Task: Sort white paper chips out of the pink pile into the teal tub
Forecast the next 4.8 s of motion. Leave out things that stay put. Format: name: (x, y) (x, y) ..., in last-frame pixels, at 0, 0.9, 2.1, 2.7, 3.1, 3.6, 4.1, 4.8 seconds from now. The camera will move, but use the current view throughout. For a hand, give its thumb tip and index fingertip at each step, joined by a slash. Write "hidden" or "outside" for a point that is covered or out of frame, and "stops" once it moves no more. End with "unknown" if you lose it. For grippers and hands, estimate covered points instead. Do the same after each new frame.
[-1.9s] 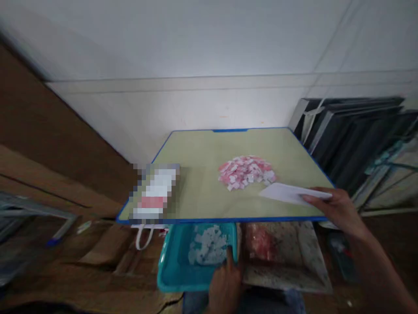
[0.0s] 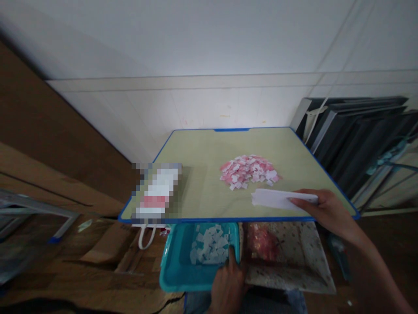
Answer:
white flat scraper card: (283, 200) (281, 195) (305, 200) (279, 189) (279, 190) (265, 192) (239, 192) (250, 207)
white paper chip: hidden (230, 211) (230, 211) (230, 211) (230, 211) (230, 211) (230, 211) (222, 213)
right hand: (293, 201)/(289, 204) (289, 197)/(286, 200) (312, 201)/(308, 201) (285, 188)/(283, 192) (286, 190)/(284, 194) (272, 191)/(267, 193) (246, 194)/(240, 196) (256, 207)/(253, 212)

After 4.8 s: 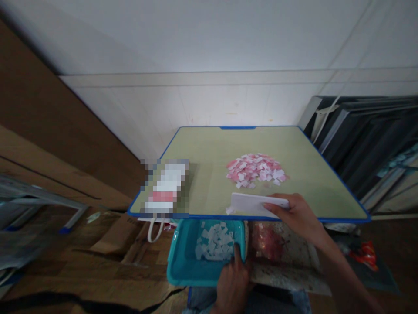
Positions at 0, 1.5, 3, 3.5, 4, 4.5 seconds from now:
white flat scraper card: (258, 205) (235, 205) (315, 192) (284, 180) (287, 191) (294, 193)
white paper chip: (229, 210) (212, 214) hidden hidden hidden hidden
right hand: (264, 205)/(261, 211) (242, 205)/(240, 210) (322, 197)/(320, 193) (291, 185)/(287, 184) (299, 194)/(287, 193) (303, 196)/(290, 194)

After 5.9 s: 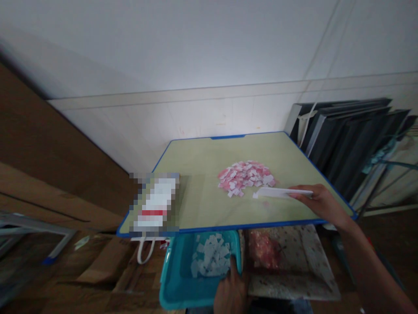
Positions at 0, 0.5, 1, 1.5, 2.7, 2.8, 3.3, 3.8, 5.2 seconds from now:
white flat scraper card: (284, 193) (294, 192) (298, 195) (314, 200) (299, 199) (295, 201) (290, 193) (267, 185) (283, 213)
white paper chip: (255, 196) (263, 197) (266, 199) (278, 202) hidden hidden hidden hidden (285, 196)
right hand: (292, 195)/(285, 195) (302, 194)/(297, 193) (305, 196)/(300, 196) (322, 201)/(316, 201) (307, 200)/(305, 203) (301, 202)/(299, 206) (297, 192)/(295, 194) (274, 183)/(272, 185) (292, 214)/(290, 217)

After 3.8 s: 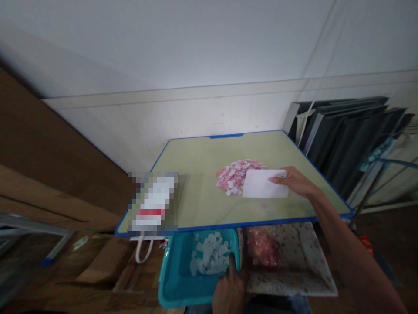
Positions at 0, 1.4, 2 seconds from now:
white flat scraper card: (265, 183) (281, 211) (321, 196)
right hand: (272, 181)/(270, 184) (289, 212)/(288, 215) (331, 200)/(324, 197)

